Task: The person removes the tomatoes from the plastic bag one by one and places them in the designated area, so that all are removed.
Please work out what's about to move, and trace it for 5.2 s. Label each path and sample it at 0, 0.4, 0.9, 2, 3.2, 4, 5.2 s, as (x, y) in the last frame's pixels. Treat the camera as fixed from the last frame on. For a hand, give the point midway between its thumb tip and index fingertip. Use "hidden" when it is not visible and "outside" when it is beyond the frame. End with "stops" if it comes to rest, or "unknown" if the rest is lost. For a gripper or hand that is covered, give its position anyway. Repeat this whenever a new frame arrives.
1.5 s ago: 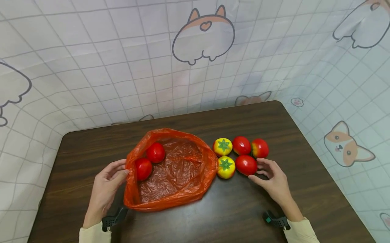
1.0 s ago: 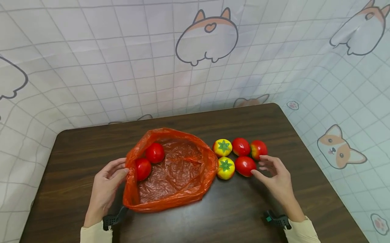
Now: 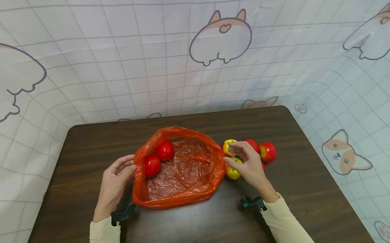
right hand: (226, 152) (210, 146) (196, 140) (169, 138) (165, 144) (165, 146) (172, 149)

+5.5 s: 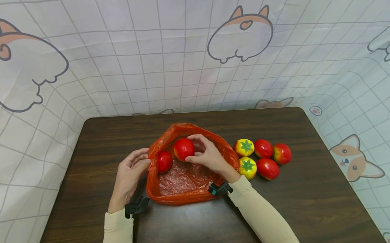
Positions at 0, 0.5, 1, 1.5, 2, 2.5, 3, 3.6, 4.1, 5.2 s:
red tomato: (184, 149) (188, 149) (194, 148) (204, 148) (212, 149) (222, 151) (232, 151) (249, 152) (265, 153) (287, 161)
right hand: (186, 147) (190, 147) (196, 146) (206, 145) (213, 147) (222, 148) (233, 148) (249, 150) (263, 151) (283, 157)

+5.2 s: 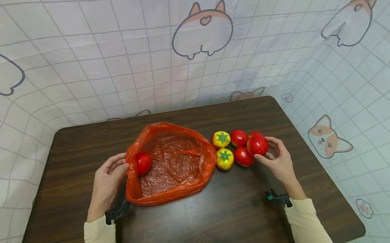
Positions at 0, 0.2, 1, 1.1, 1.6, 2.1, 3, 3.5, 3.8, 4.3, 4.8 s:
red tomato: (257, 146) (260, 148) (266, 157) (265, 158) (264, 159) stops
right hand: (257, 144) (260, 146) (265, 155) (265, 156) (262, 156) (267, 156) (252, 142) (232, 138) (219, 136) (201, 133) (181, 136)

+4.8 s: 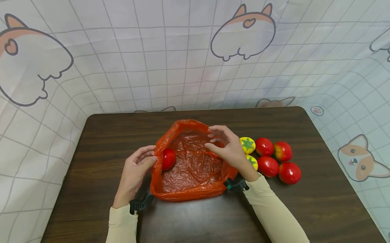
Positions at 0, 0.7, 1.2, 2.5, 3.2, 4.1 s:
right hand: (207, 137) (186, 142) (179, 148) (170, 156) (167, 156) (174, 153)

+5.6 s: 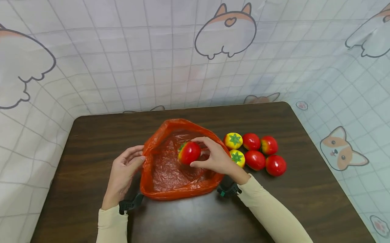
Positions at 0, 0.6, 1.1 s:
red tomato with green stem: (190, 153) (206, 158) (215, 166)
right hand: (191, 151) (206, 156) (216, 164)

